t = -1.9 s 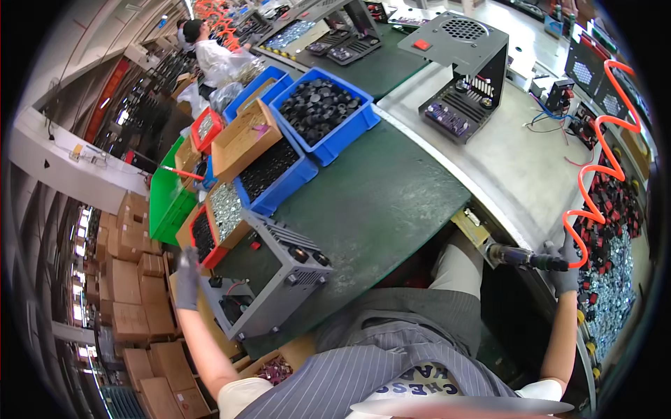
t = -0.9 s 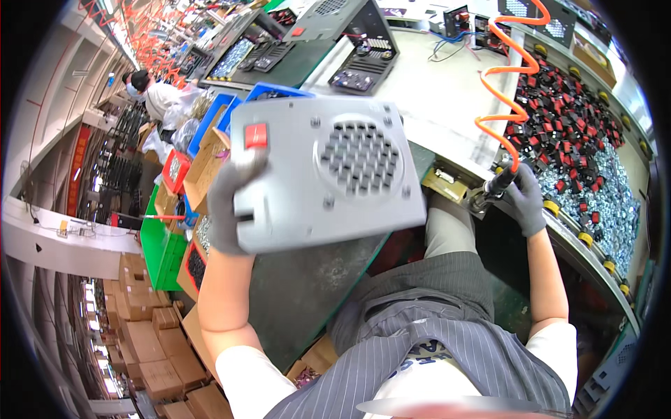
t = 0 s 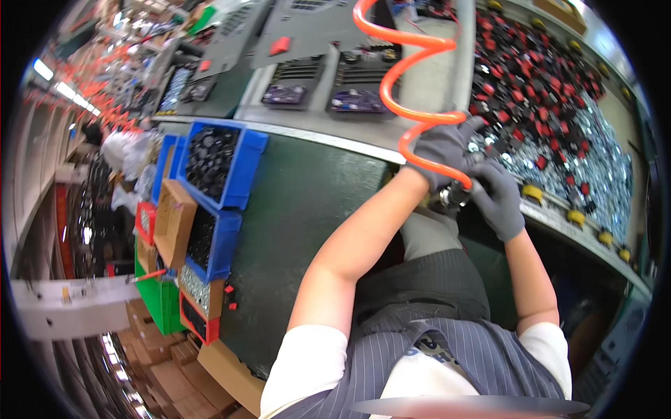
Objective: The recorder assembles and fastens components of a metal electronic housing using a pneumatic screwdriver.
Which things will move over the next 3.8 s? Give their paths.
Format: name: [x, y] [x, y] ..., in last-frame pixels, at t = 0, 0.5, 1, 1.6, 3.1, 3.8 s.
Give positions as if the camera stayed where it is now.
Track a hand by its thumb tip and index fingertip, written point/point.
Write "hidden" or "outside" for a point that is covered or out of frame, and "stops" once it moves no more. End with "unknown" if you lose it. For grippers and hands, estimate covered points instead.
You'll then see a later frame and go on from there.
off-white conveyor pallet: [409, 94] [388, 88] [306, 65] [255, 63] stops
handful of red and black rocker switches: hidden hidden hidden [470, 98] [313, 164] [309, 164]
left hand: [481, 157]/[479, 123] [438, 132]/[436, 95] [332, 109]/[307, 87] [476, 124]/[485, 93] [317, 170]/[314, 150] [313, 170]/[309, 150]
right hand: [477, 181]/[474, 173] [487, 188]/[481, 177] [527, 168]/[529, 152] [522, 166]/[519, 149] [630, 197]/[638, 206] [642, 241]/[641, 244]

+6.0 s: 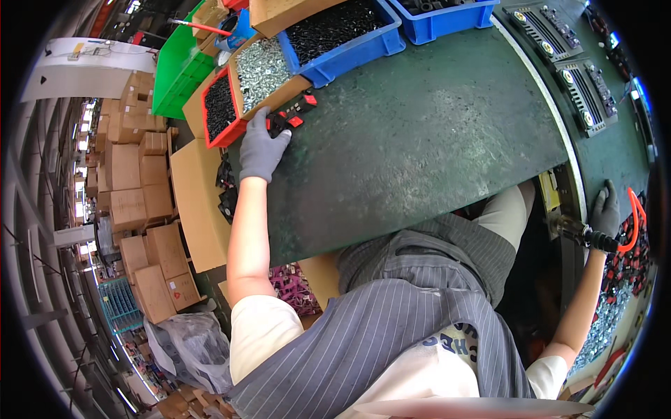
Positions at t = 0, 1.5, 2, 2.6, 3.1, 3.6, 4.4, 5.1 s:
green conveyor pallet: [603, 115] [601, 132] [609, 140] [610, 137] [604, 148] [619, 138] stops
handful of red and black rocker switches: [285, 122] hidden hidden hidden [291, 109] stops
pink bent metal strip: hidden outside outside outside [462, 67] [551, 87] [591, 86] hidden
pink bent metal strip: hidden hidden outside outside [487, 89] [486, 92] hidden hidden
left hand: [284, 131]/[269, 114] outside outside outside [464, 82]/[467, 62] [549, 87]/[545, 75] [589, 90]/[582, 77] [604, 87]/[595, 79]
right hand: [607, 191]/[612, 181] [603, 261]/[610, 252] [605, 272]/[619, 263] [605, 272]/[617, 263] [617, 269]/[616, 264] [623, 195]/[622, 183] [582, 115]/[577, 103] [584, 109]/[588, 108]

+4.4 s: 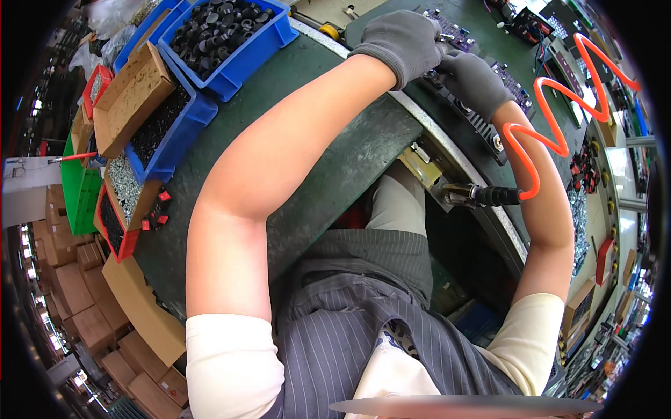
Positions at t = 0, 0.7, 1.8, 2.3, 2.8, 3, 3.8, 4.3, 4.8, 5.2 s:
pink bent metal strip: hidden hidden [311, 116] [445, 100] hidden hidden hidden hidden hidden hidden
left hand: [442, 46]/[431, 35] [459, 33]/[446, 29] [303, 126]/[293, 115] [414, 88]/[405, 75] [508, 119]/[512, 106] [508, 116]/[511, 105] [519, 127]/[519, 103] [520, 130]/[519, 102] [520, 127]/[521, 101] [499, 115]/[498, 94]
right hand: [447, 75]/[438, 64] [448, 67]/[455, 62] [488, 80]/[476, 74] [537, 146]/[531, 132] [526, 151]/[521, 134] [513, 149]/[509, 129] [511, 138]/[508, 132] [511, 144]/[509, 128] [518, 132]/[523, 124] [510, 131]/[509, 125]

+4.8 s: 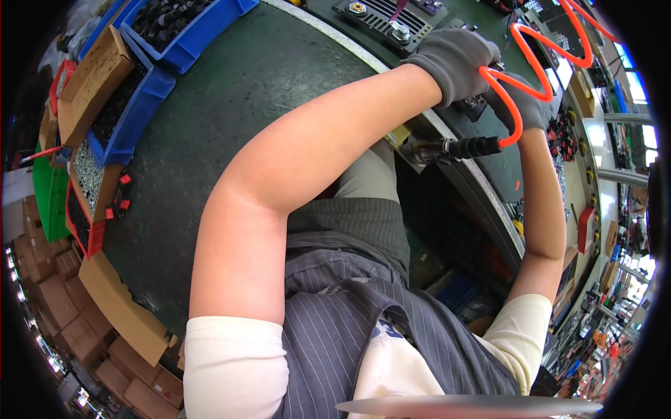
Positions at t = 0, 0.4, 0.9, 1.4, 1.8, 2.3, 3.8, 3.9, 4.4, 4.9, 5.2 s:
pair of red and black rocker switches: hidden hidden hidden hidden [535, 159] [512, 114] [499, 119] stops
grey L-shaped vented metal chassis: hidden hidden hidden hidden hidden hidden [526, 393] [527, 395] [562, 359] [373, 207] [232, 203]
grey L-shaped vented metal chassis: hidden hidden hidden hidden hidden hidden hidden hidden [519, 389] [478, 350] [424, 297]
left hand: [488, 81]/[489, 56] [466, 67]/[463, 48] [372, 90]/[377, 70] [371, 104]/[385, 67] [366, 101]/[371, 53] [373, 104]/[387, 65] [347, 88]/[364, 42] [347, 87]/[362, 41] [361, 91]/[371, 43] [298, 176]/[325, 141] [175, 192]/[195, 162]
right hand: [487, 90]/[492, 83] [479, 87]/[478, 82] [522, 160]/[531, 165] [512, 141]/[516, 143] [531, 164]/[542, 158] [505, 120]/[511, 109] outside outside [565, 387]/[569, 379] [457, 259]/[447, 244] [299, 243]/[282, 213]

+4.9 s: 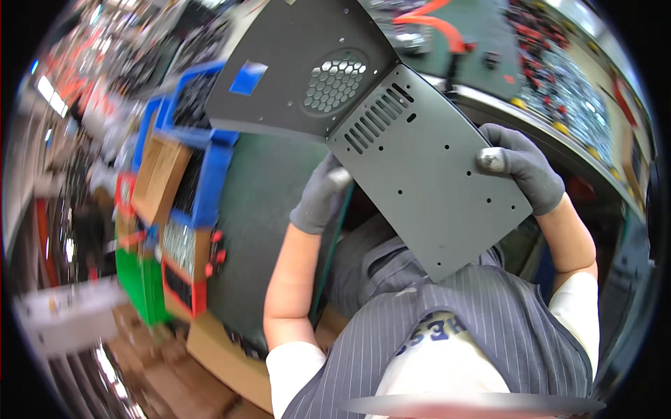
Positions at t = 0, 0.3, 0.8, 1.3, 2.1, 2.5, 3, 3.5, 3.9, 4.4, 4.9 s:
grey L-shaped vented metal chassis: [414, 168] [302, 215] [199, 249] [298, 213] stops
grey L-shaped vented metal chassis: [585, 265] [504, 229] [327, 170] [314, 141] stops
handful of black rubber feet: hidden hidden hidden hidden hidden hidden [222, 97] [225, 92] [229, 75] [265, 152] [296, 171]
left hand: [345, 169]/[356, 139] [257, 219]/[267, 196] [189, 262]/[180, 239] [295, 248]/[304, 221] [359, 256]/[323, 226] [360, 254]/[328, 222] [361, 254]/[329, 222] unknown
right hand: [486, 157]/[477, 156] [359, 207]/[343, 198] [377, 128]/[362, 123] [343, 116]/[333, 89] [243, 139]/[232, 102] [215, 120]/[206, 90] [218, 109]/[207, 92] [215, 99]/[210, 88] [210, 73]/[213, 71] [257, 167]/[254, 159] [318, 187]/[284, 146]

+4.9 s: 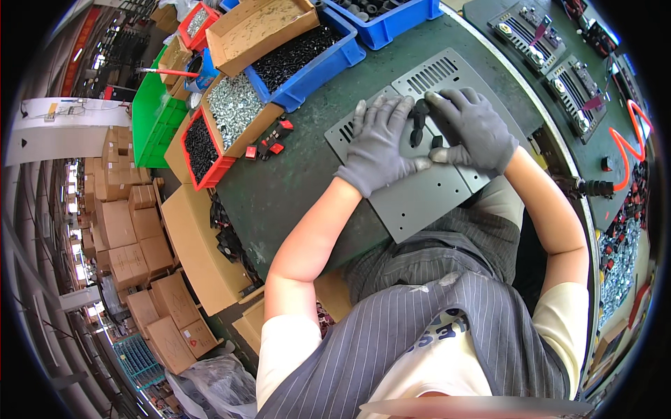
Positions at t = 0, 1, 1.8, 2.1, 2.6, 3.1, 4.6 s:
left hand: [426, 165]/[406, 97] [406, 162]/[408, 141] [319, 44]/[312, 24] [325, 5]/outside outside [374, 140]/[376, 120] [397, 121]/[388, 112]
right hand: [440, 159]/[436, 95] [467, 129]/[466, 117] [457, 139]/[451, 118] [488, 110]/[484, 103] [487, 116]/[486, 102] [453, 207]/[452, 183] [444, 102]/[442, 93]

